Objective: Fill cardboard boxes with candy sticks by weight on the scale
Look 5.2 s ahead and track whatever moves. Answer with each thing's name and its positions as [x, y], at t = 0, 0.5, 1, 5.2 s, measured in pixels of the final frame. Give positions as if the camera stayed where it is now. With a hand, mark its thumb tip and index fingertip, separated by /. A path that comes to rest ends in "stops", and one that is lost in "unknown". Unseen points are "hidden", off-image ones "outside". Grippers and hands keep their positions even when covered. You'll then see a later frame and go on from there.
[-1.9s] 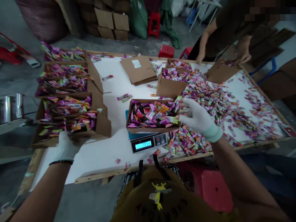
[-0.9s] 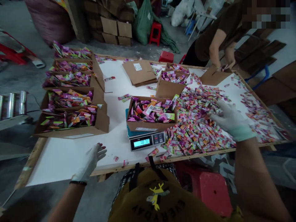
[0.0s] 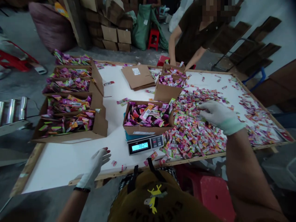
right hand: [196, 111]/[195, 112] [176, 97]/[180, 99] [182, 102]/[180, 100] [147, 112]/[147, 111]

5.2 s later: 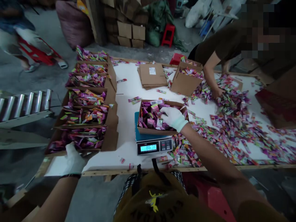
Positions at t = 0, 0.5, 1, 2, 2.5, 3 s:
open cardboard box of candy: [86, 117] [86, 117] [86, 117] [86, 117] [86, 105] [86, 96]
open cardboard box of candy: hidden [78, 139] [78, 139] [78, 139] [78, 127] [79, 118]
handful of candy sticks: [162, 112] [218, 113] hidden hidden hidden hidden
handful of candy sticks: hidden hidden hidden hidden [166, 113] [217, 123]
right hand: [161, 116]/[160, 114] [219, 112]/[217, 108] [170, 124]/[168, 119] [188, 120]/[180, 109] [169, 115]/[162, 113] [218, 124]/[216, 111]

